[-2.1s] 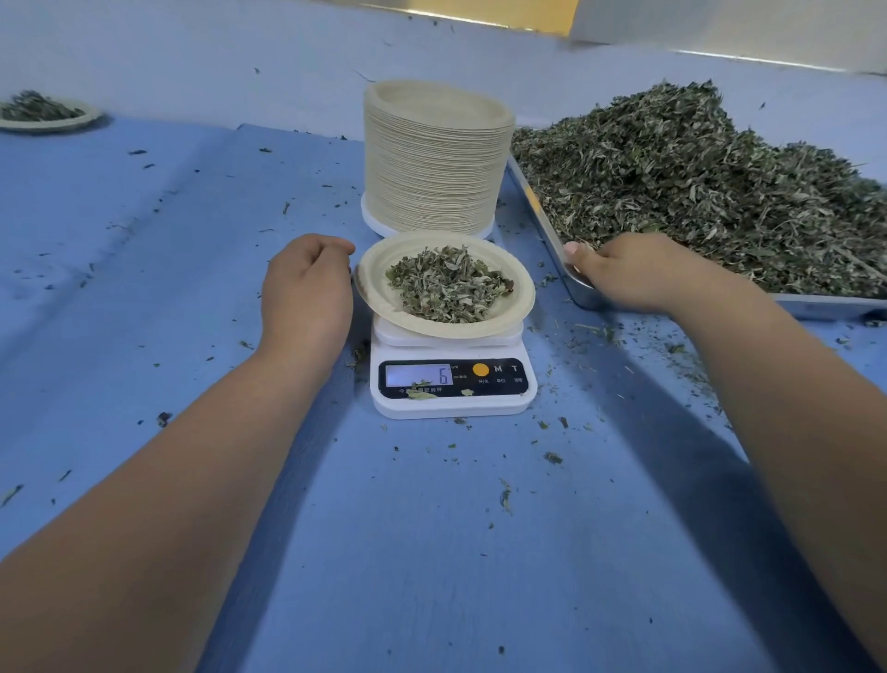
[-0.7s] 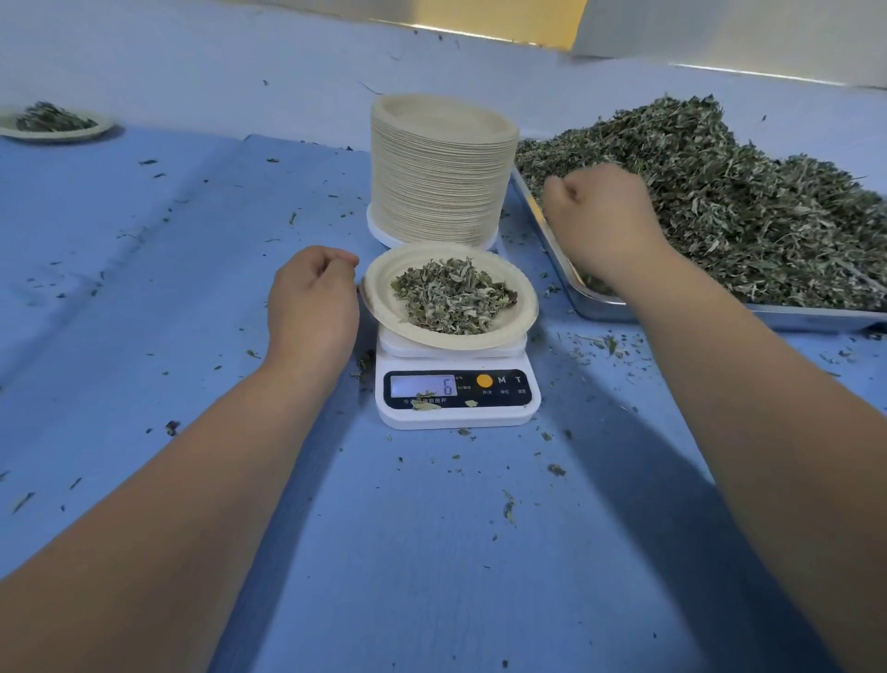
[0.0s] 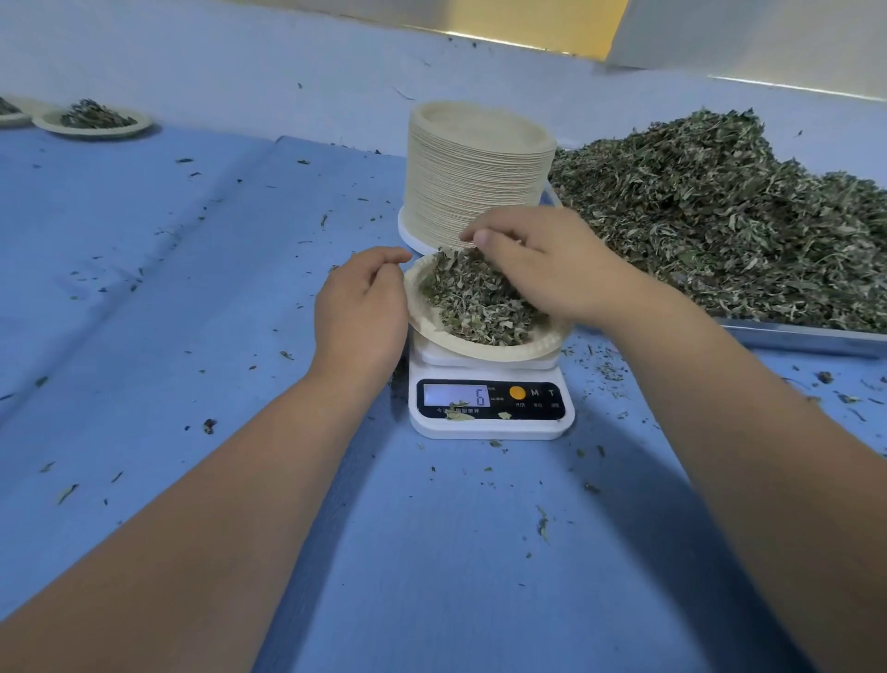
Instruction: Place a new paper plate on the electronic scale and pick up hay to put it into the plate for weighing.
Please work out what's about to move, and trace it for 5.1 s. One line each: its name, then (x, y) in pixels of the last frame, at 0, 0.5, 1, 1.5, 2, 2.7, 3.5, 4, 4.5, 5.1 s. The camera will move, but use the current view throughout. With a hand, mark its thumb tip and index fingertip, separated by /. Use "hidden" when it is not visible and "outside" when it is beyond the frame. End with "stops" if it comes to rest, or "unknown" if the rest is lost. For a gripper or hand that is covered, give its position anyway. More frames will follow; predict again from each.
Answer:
pinch of hay: hidden hidden hidden hidden hidden (502, 283) (552, 254) hidden hidden hidden
left hand: (381, 274)/(410, 250) (417, 260)/(429, 231) (384, 261)/(398, 236) (396, 263)/(406, 234) (427, 268)/(443, 241) (435, 270)/(452, 249) (442, 275)/(463, 250) (441, 279)/(466, 255) (457, 292)/(486, 295) (415, 265)/(420, 248)
right hand: (483, 228)/(465, 243) (572, 251)/(563, 277) (587, 291)/(629, 321) (577, 273)/(577, 263) (496, 291)/(492, 263) (497, 277)/(487, 276) (564, 229)/(552, 216) (631, 248)/(639, 218) (484, 292)/(475, 264) (544, 284)/(552, 286)

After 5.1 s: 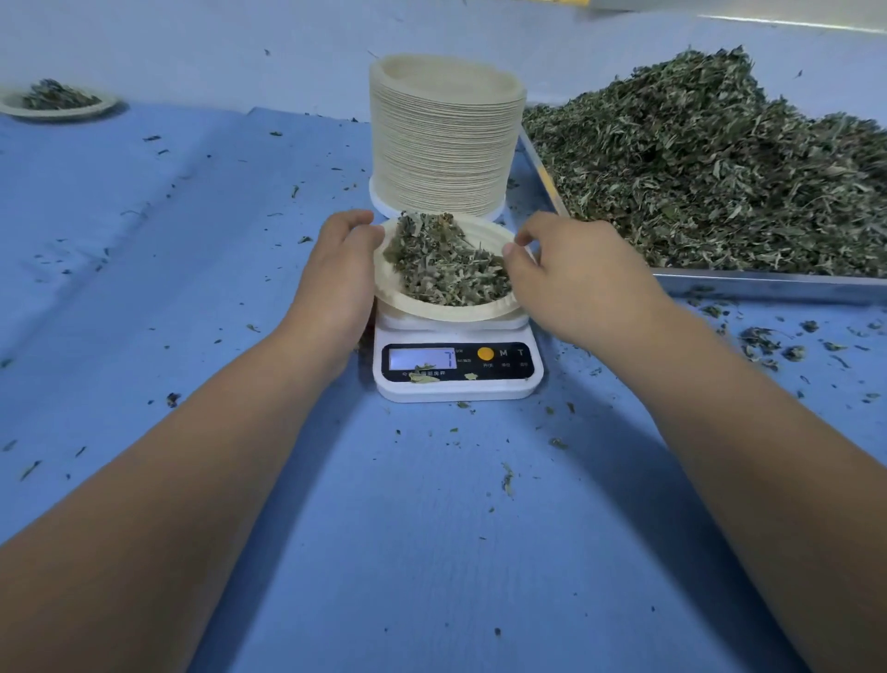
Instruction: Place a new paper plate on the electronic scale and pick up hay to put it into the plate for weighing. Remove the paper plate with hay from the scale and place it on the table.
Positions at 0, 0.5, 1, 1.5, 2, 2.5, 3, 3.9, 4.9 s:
paper plate with hay: (453, 266) (293, 228) (2, 232) outside outside outside stops
left hand: (375, 227)/(383, 212) (191, 175)/(223, 174) outside outside outside outside (177, 211)/(180, 168) (439, 106)/(456, 108) (396, 65)/(426, 59)
right hand: (510, 241)/(523, 244) (292, 279)/(345, 258) outside/(61, 257) outside/(30, 185) outside/(10, 144) (1, 208)/(27, 189) (194, 212)/(162, 156) (598, 226)/(590, 213) (595, 229)/(581, 226)

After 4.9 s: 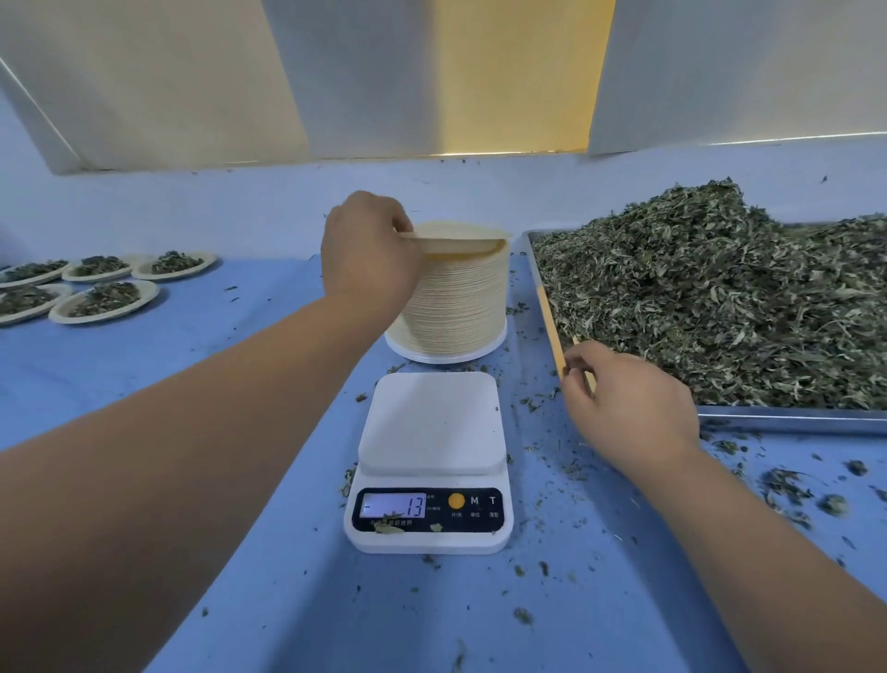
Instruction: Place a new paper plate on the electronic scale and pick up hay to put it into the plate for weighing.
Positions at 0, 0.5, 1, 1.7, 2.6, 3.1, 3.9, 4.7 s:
paper plate: (446, 240) (444, 336) (430, 394) (436, 405) stops
left hand: (383, 247)/(407, 239) (365, 343)/(372, 326) (363, 385)/(360, 357) (328, 398)/(350, 370) (329, 383)/(354, 379) stops
right hand: (577, 364)/(568, 359) (506, 376)/(517, 321) (512, 390)/(518, 400) (552, 392)/(547, 391) (560, 392)/(546, 376) (572, 333)/(585, 354) (605, 329)/(603, 334) (605, 322)/(619, 298)

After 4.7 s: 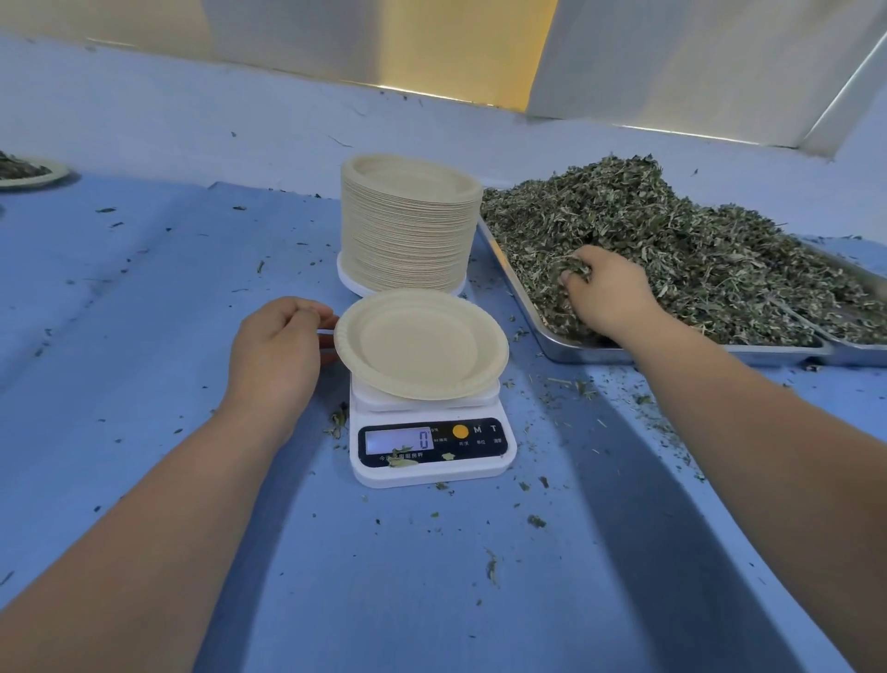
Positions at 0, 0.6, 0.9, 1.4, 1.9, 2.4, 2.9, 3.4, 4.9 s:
paper plate: (421, 344) (421, 344) (421, 344) (421, 344) (421, 344) (421, 344) (421, 344) (421, 344) (336, 335)
handful of hay: (574, 271) (489, 200) (402, 323) (410, 331) (420, 333) (420, 333) (420, 333) (424, 334) (321, 330)
left hand: (302, 318)/(330, 316) (307, 321)/(334, 320) (307, 321)/(335, 319) (311, 316)/(337, 317) (312, 321)/(339, 323) (311, 318)/(343, 321) (379, 299)/(382, 274) (377, 300)/(382, 275) (254, 295)/(274, 280)
right hand: (564, 272)/(573, 252) (481, 197)/(471, 194) (388, 315)/(370, 296) (422, 321)/(407, 306) (539, 306)/(555, 326) (529, 311)/(558, 338) (422, 339)/(418, 289) (447, 315)/(440, 300) (361, 382)/(398, 366)

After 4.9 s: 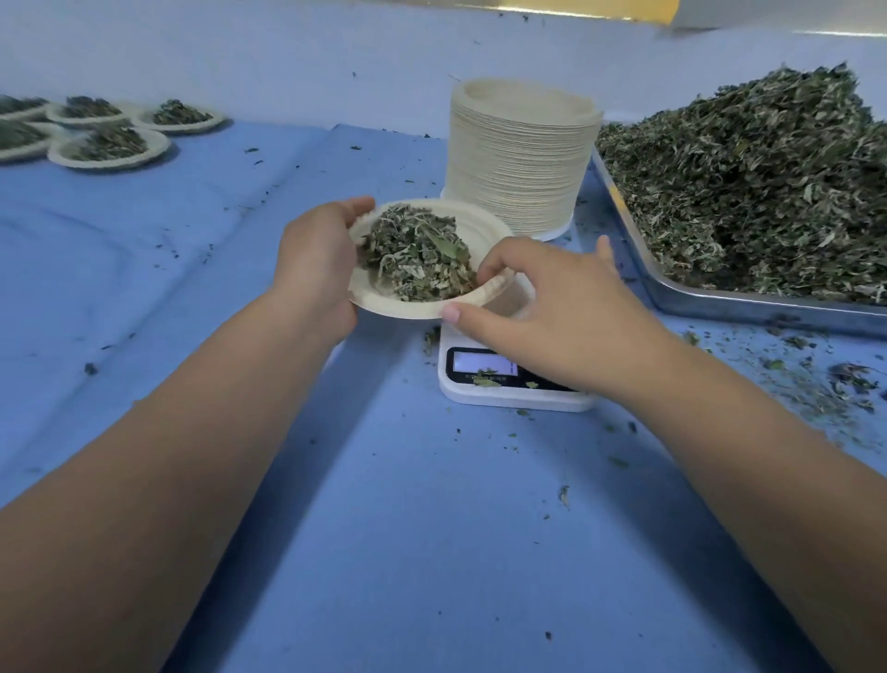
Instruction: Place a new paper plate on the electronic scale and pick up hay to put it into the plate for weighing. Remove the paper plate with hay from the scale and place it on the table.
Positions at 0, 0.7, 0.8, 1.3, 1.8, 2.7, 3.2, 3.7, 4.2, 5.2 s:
paper plate: (431, 258) (99, 267) (65, 260) outside outside (36, 183) stops
paper plate: hidden hidden hidden hidden hidden hidden hidden (546, 93) (554, 95) (537, 110)
handful of hay: (417, 253) (105, 263) (69, 257) (1, 195) (4, 182) (18, 182) stops
left hand: (361, 218)/(379, 205) outside outside outside outside (103, 273)/(108, 251) (435, 201)/(458, 152) (502, 139)/(527, 131) (501, 125)/(526, 128) (441, 139)/(479, 124)
right hand: (450, 296)/(488, 290) (86, 302)/(142, 291) (56, 297)/(113, 282) outside/(62, 203) (5, 218)/(64, 190) (125, 244)/(134, 219) (532, 238)/(517, 204) (650, 255)/(651, 238) (651, 261)/(648, 247) (649, 258)/(650, 213)

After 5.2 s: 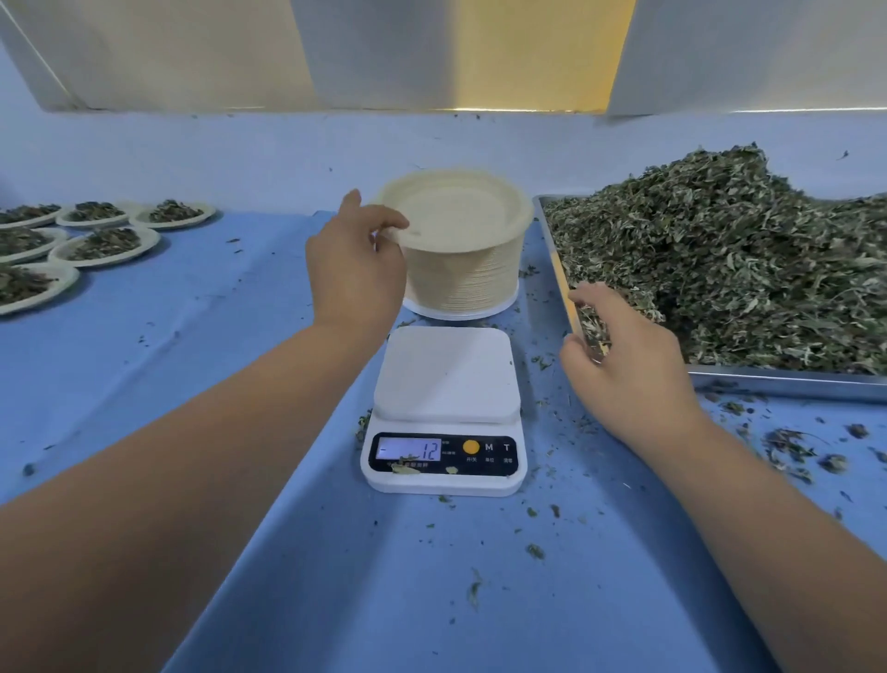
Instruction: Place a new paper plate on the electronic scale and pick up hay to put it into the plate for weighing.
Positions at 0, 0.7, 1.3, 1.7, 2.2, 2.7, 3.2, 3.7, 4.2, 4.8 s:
paper plate: (455, 210) (444, 352) stops
left hand: (371, 239)/(404, 224) (378, 353)/(383, 320) (340, 332)/(353, 312) (357, 324)/(377, 311) (367, 315)/(381, 305) (359, 311)/(385, 323) (347, 311)/(364, 303) (343, 315)/(359, 308) stops
right hand: (572, 335)/(569, 293) (555, 370)/(535, 379) (567, 371)/(554, 335) (566, 372)/(552, 337) (564, 379)/(548, 345) (564, 277)/(567, 295) (567, 298)/(571, 294) (598, 312)/(580, 321) (555, 307)/(584, 322) (594, 283)/(620, 325)

